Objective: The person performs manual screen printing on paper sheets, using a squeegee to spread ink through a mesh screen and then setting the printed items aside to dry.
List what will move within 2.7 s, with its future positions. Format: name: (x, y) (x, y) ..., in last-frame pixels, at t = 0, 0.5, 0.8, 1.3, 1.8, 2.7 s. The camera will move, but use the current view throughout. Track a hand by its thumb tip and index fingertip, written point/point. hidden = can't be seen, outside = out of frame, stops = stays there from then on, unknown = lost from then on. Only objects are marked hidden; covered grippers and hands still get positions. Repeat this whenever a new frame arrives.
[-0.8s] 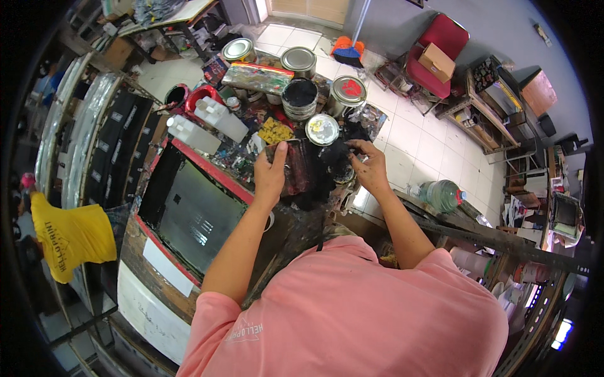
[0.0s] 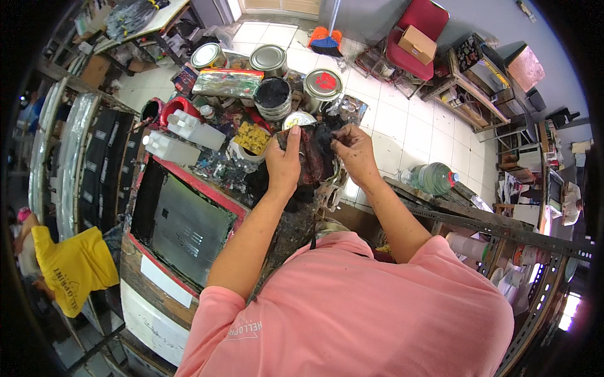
ink-stained wooden squeegee: (307, 154) (287, 153) (256, 160) (271, 175) (274, 175) (228, 200)
flat black ink scraper: (335, 123) (335, 123) (335, 123) (332, 126) (306, 136) (230, 185)
small ink-covered spatula: (328, 138) (325, 165) (330, 160) hidden hidden hidden
left hand: (294, 127)/(300, 139) (263, 131)/(266, 134) (226, 146)/(234, 143) (244, 154)/(253, 157) (253, 153)/(260, 157) (199, 189)/(213, 184)
right hand: (330, 144)/(334, 138) (327, 170)/(330, 164) (330, 166)/(333, 159) (335, 132)/(338, 125) (311, 144)/(308, 132) (247, 186)/(249, 176)

